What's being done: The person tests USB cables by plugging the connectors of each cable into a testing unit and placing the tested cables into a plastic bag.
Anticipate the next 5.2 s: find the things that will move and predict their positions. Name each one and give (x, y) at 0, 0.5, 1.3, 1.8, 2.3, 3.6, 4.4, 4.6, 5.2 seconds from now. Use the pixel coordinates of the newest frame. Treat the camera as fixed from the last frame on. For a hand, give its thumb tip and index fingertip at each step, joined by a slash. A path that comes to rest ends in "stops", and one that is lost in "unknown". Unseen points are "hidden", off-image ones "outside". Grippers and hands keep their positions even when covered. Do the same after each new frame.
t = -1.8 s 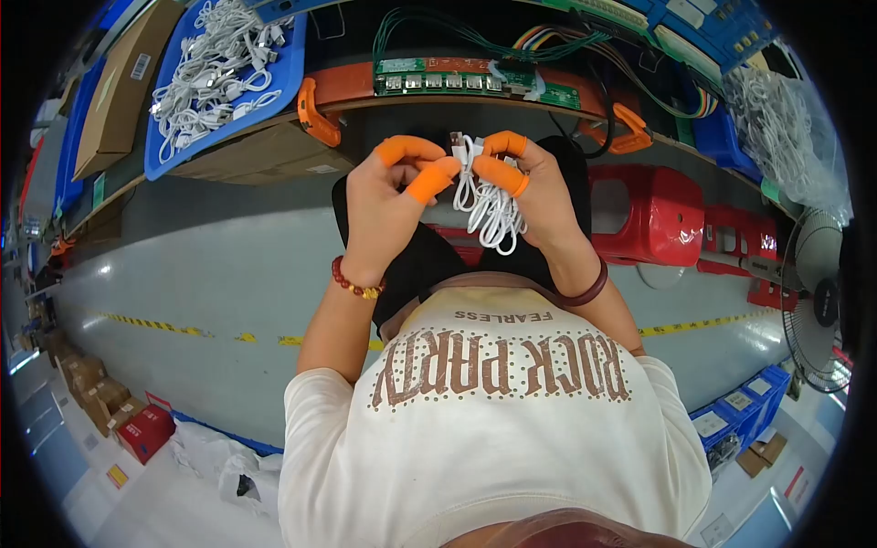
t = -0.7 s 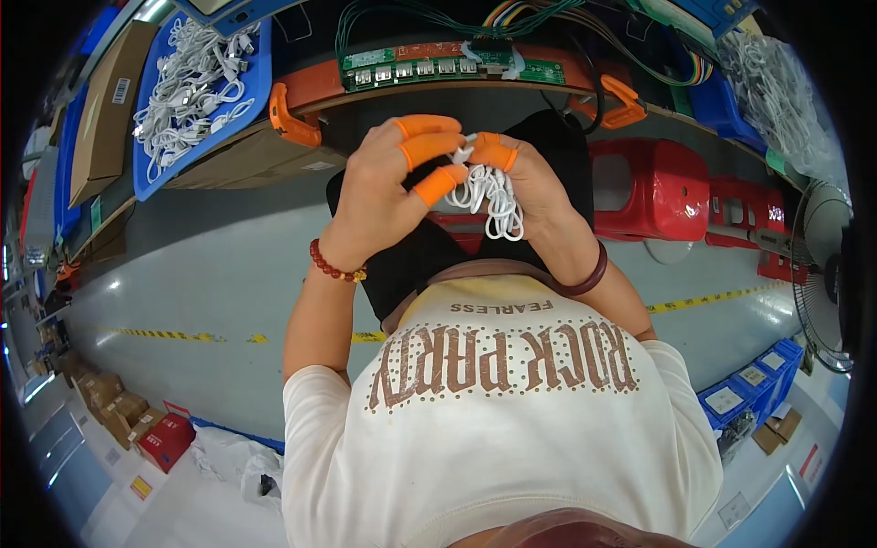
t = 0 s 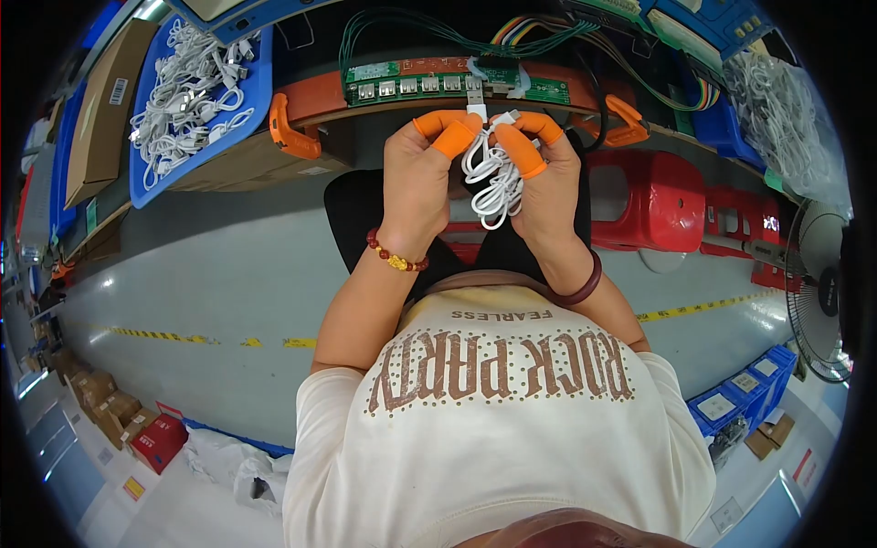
bunch of white USB cables: (493, 171) (492, 169) (493, 158) (499, 164) (508, 162) stops
right hand: (503, 135)/(508, 123) (497, 127)/(504, 108) (503, 120)/(517, 107) (511, 120)/(518, 106) (509, 114)/(509, 97) (506, 110)/(498, 100) (509, 109)/(501, 107) stops

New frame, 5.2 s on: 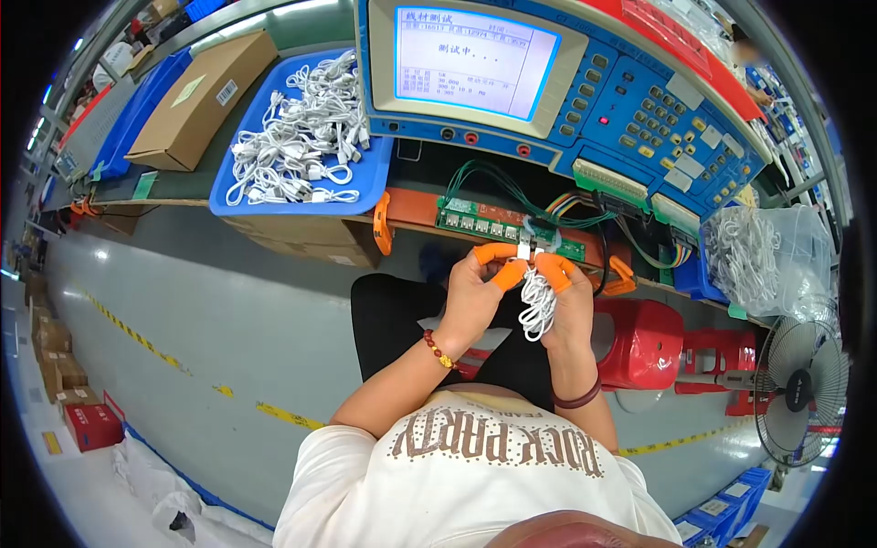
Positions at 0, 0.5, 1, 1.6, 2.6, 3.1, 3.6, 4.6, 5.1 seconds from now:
bunch of white USB cables: (536, 297) (536, 298) (603, 367) hidden hidden hidden hidden hidden hidden
clear plastic bag of cables: (762, 258) (762, 258) (762, 258) (756, 246) (739, 228) (739, 221) (738, 213) (739, 231) (748, 241)
left hand: (521, 269)/(520, 256) (520, 255)/(521, 252) (550, 317)/(555, 305) (519, 346)/(522, 337) (787, 305)/(810, 316) unknown
right hand: (545, 259)/(539, 257) (544, 256)/(538, 255) (606, 333)/(603, 328) (802, 213)/(805, 210) (807, 276)/(801, 286) unknown

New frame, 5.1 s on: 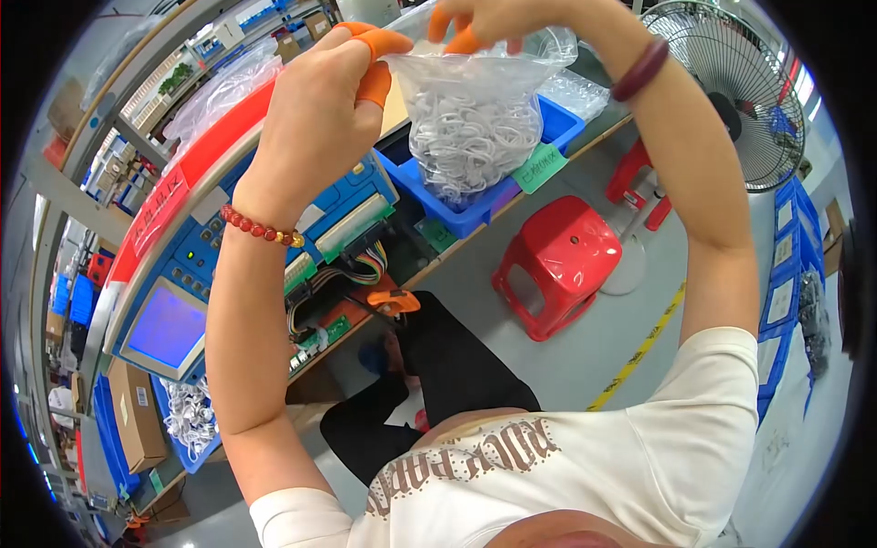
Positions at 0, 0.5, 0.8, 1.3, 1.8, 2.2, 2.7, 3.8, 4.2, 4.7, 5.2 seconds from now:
coiled white USB cable: hidden hidden hidden hidden (210, 418) (305, 393) (333, 397) (321, 378) stops
left hand: (372, 80)/(392, 62) (321, 400)/(316, 384) (197, 417)/(192, 412) (195, 393)/(192, 386) (196, 420)/(192, 415) (304, 408)/(296, 389) (329, 402)/(311, 391) (309, 377)/(309, 372) (303, 373)/(302, 369) (314, 378)/(306, 370) (308, 375)/(305, 368)
right hand: (456, 51)/(451, 40) (529, 121)/(490, 74) (389, 330)/(360, 310) (381, 352)/(363, 340) (306, 411)/(292, 398) (317, 403)/(307, 388) (335, 385)/(334, 375) (321, 371)/(320, 359) stops

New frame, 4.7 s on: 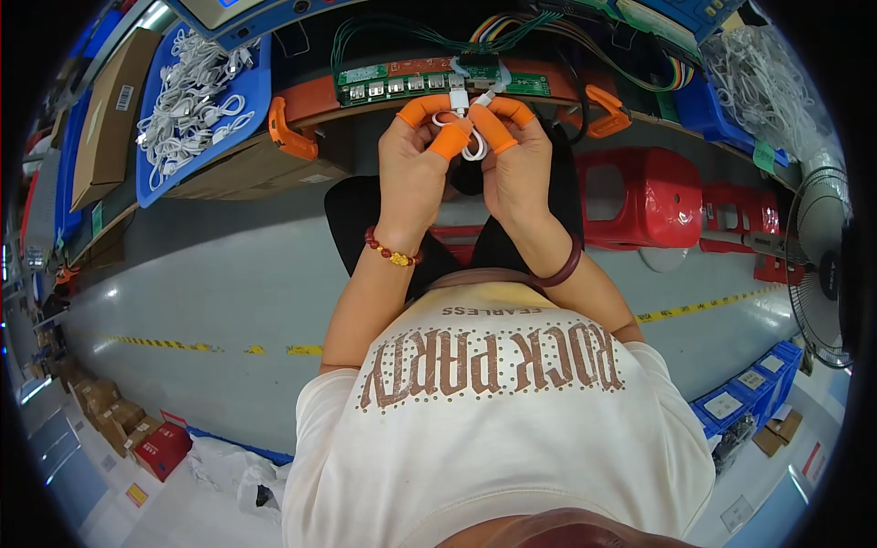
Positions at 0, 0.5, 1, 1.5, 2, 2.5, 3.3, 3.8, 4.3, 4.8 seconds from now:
coiled white USB cable: (467, 126) (472, 127) (471, 125) (472, 124) (474, 123) (473, 120) (470, 192) (469, 217) (460, 227) (494, 208)
coiled white USB cable: hidden hidden hidden hidden hidden hidden hidden hidden (154, 129) (448, 162)
left hand: (467, 120)/(457, 102) (453, 111)/(451, 100) (456, 107)/(452, 100) (456, 107)/(452, 97) (457, 109)/(454, 102) (454, 110)/(452, 103) (452, 177)/(443, 160) (226, 102)/(228, 89) (152, 122)/(151, 118) (430, 198)/(411, 163)
right hand: (480, 114)/(488, 100) (483, 117)/(496, 99) (487, 113)/(484, 100) (482, 113)/(475, 112) (483, 102)/(475, 96) (483, 94)/(476, 93) (478, 133)/(463, 142) (455, 177)/(434, 173) (425, 186)/(410, 183) (472, 146)/(469, 135)

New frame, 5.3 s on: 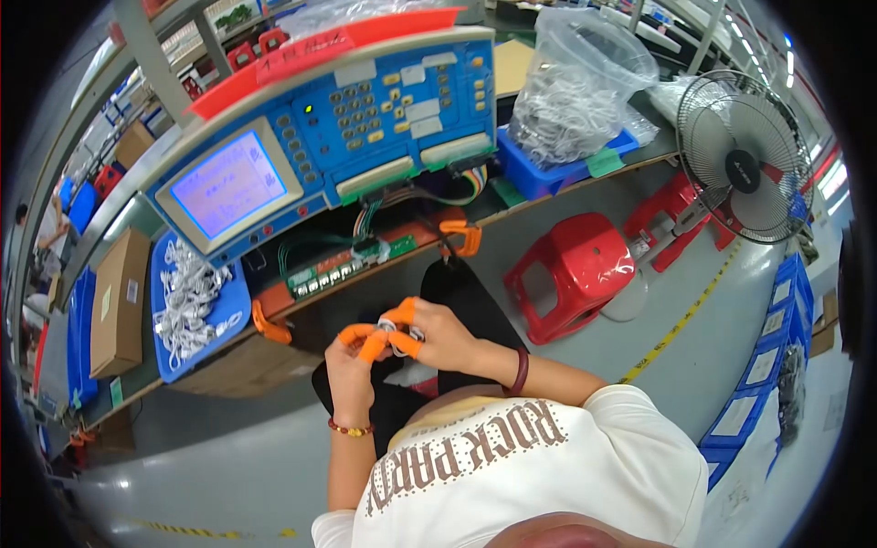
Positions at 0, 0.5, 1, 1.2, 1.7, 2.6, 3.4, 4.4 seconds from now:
coiled white USB cable: (415, 333) (423, 318) (414, 308) (410, 315) (401, 333) (393, 311) stops
coiled white USB cable: (389, 330) (397, 325) (389, 304) (393, 311) (376, 303) (370, 284) (372, 292) (372, 284)
left hand: (381, 333)/(379, 330) (388, 322)/(383, 321) (385, 318)/(380, 308) (384, 320)/(382, 308) (369, 306)/(368, 299) (361, 282)/(359, 273) stops
right hand: (394, 338)/(388, 322) (401, 324)/(394, 314) (393, 310)/(404, 300) (389, 302)/(397, 298) (378, 296)/(383, 295) (374, 278)/(380, 266) (374, 284)/(380, 272) (378, 275)/(377, 268)

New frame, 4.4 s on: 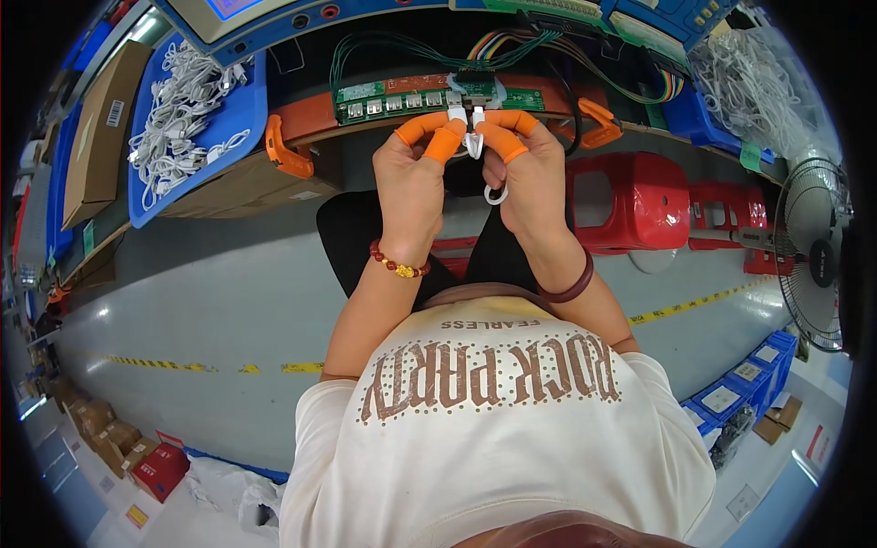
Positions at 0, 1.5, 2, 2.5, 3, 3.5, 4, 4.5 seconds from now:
coiled white USB cable: (495, 189) (477, 187) (475, 188) (463, 245) (494, 261) (490, 256) (491, 253) (497, 254)
coiled white USB cable: (470, 136) (476, 137) (472, 135) (459, 220) (490, 241) (483, 241) (485, 242) (497, 229)
coiled white USB cable: hidden hidden hidden hidden hidden (181, 91) (453, 232) (451, 232)
left hand: (456, 126)/(451, 113) (454, 131)/(454, 120) (454, 123)/(455, 120) (281, 152)/(274, 146) (234, 68)/(224, 65) (186, 110)/(178, 87) (424, 225)/(427, 181) (440, 225)/(436, 213)
right hand: (485, 126)/(485, 117) (479, 113)/(475, 116) (479, 111)/(475, 118) (442, 185)/(429, 185) (463, 221)/(450, 215) (454, 207)/(442, 217) (450, 204)/(434, 203) (463, 222)/(460, 208)

